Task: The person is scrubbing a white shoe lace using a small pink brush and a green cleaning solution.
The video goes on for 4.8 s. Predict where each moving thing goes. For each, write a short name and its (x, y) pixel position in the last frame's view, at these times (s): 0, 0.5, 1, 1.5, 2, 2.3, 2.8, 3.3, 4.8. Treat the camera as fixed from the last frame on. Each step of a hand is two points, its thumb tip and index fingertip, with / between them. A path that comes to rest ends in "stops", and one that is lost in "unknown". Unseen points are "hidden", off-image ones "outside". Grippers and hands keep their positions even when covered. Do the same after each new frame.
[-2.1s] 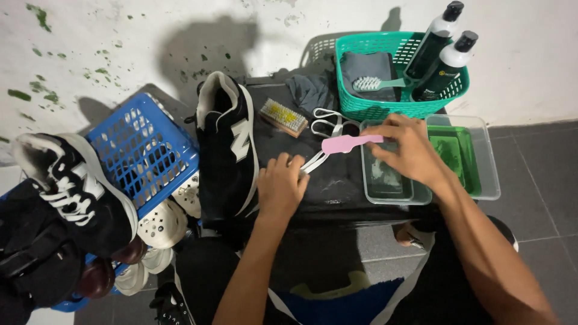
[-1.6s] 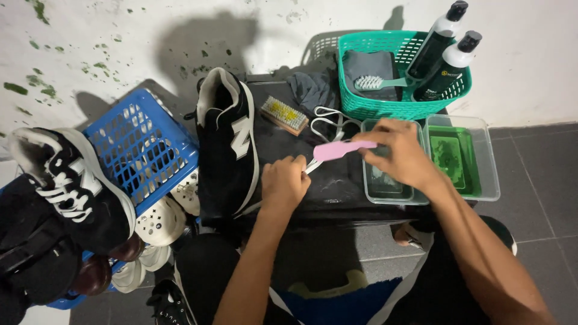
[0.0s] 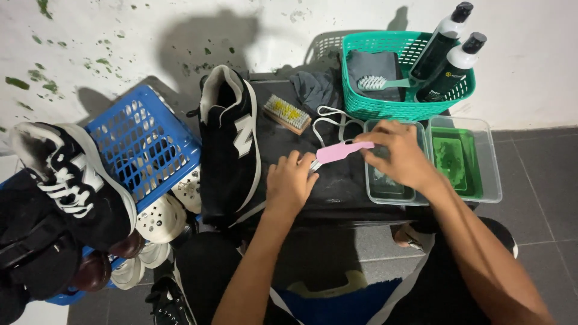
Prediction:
small pink brush: (342, 151) (347, 143) (350, 142) (348, 146) (348, 146) (341, 151) (345, 140) (339, 149) (345, 146)
left hand: (314, 176)/(311, 161) (307, 169)/(308, 169) (307, 173)/(312, 163) (307, 171)/(306, 169) (317, 167)/(310, 164) (313, 172)/(310, 169) (309, 177)/(306, 172) (306, 179)/(303, 172) (316, 173)/(309, 166)
right hand: (363, 154)/(355, 146) (370, 147)/(364, 136) (374, 145)/(367, 137) (371, 150)/(363, 143) (367, 151)/(363, 143) (362, 157)/(356, 148) (365, 148)/(360, 140) (359, 154)/(353, 149) (365, 150)/(355, 142)

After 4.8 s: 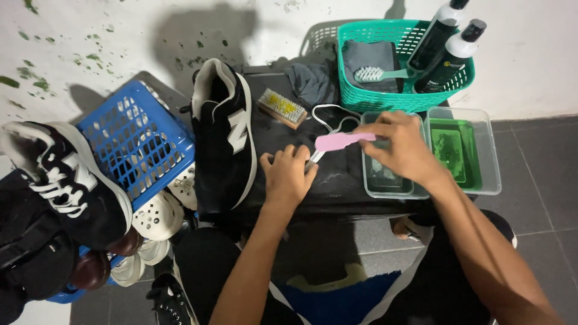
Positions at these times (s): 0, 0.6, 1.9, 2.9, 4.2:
left hand: (313, 167)/(306, 161) (300, 170)/(297, 170) (306, 160)/(303, 159) (304, 169)/(302, 168) (302, 169)/(301, 162)
right hand: (362, 144)/(352, 135) (365, 143)/(364, 134) (366, 143)/(357, 132) (358, 147)/(352, 138) (362, 148)/(357, 137)

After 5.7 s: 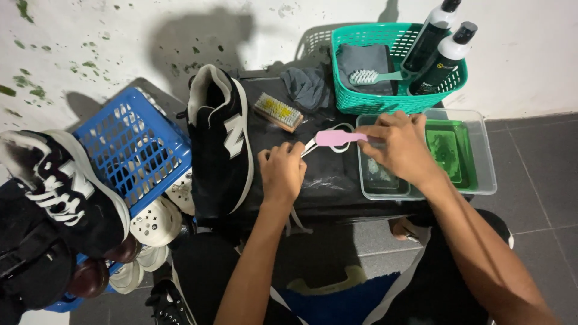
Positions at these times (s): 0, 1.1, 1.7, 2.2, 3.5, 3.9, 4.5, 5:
small pink brush: (342, 137) (341, 140) (340, 140) (343, 130) (334, 147) (338, 136) (339, 138) (334, 141)
right hand: (359, 145)/(355, 135) (360, 147)/(355, 137) (360, 146)/(355, 136) (360, 140)/(357, 129) (351, 149)/(346, 143) (354, 144)/(352, 136) (357, 147)/(353, 136) (352, 145)/(349, 140)

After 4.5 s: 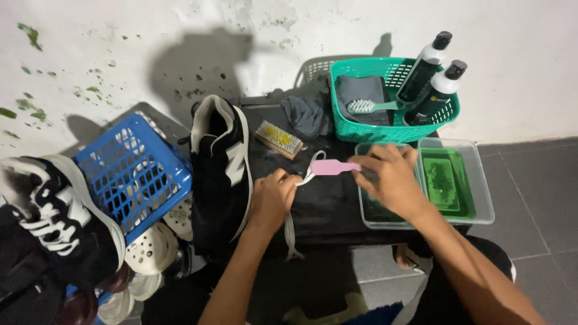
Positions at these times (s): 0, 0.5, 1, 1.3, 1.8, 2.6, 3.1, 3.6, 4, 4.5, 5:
small pink brush: (336, 167) (332, 169) (334, 167) (344, 150) (396, 157) (391, 162) (390, 168) (393, 150) (338, 168) (338, 162) (349, 150)
right hand: (353, 175)/(350, 165) (349, 174)/(346, 169) (350, 174)/(355, 173) (364, 159)/(361, 151) (421, 154)/(416, 151) (407, 163)/(408, 155) (404, 163)/(402, 157) (416, 148)/(415, 146) (350, 170)/(347, 152) (348, 171)/(351, 167) (356, 161)/(356, 152)

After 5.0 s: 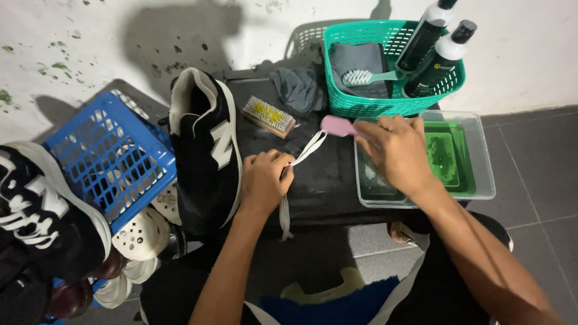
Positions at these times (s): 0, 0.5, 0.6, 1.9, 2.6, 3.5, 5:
small pink brush: (347, 128) (337, 138) (338, 137) (347, 131) (348, 133) (329, 153) (344, 135)
right hand: (355, 140)/(355, 131) (346, 147)/(347, 140) (347, 144)/(350, 138) (354, 140)/(355, 132) (357, 139)/(357, 134) (345, 155)/(339, 147) (358, 144)/(355, 133)

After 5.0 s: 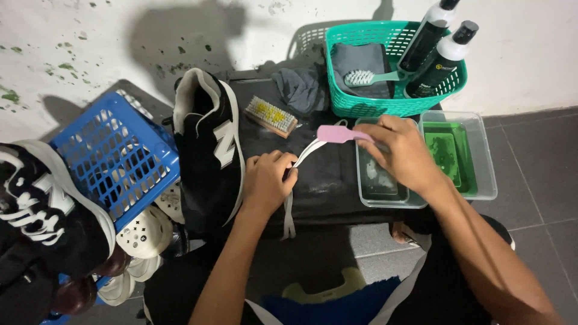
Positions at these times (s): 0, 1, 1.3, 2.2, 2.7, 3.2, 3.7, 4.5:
small pink brush: (344, 135) (332, 149) (339, 140) (343, 132) (332, 149) (334, 147) (334, 148) (392, 155)
right hand: (358, 144)/(355, 133) (347, 153)/(341, 145) (356, 143)/(352, 134) (364, 139)/(358, 127) (350, 150)/(344, 146) (353, 148)/(347, 144) (350, 148)/(347, 145) (409, 148)/(401, 142)

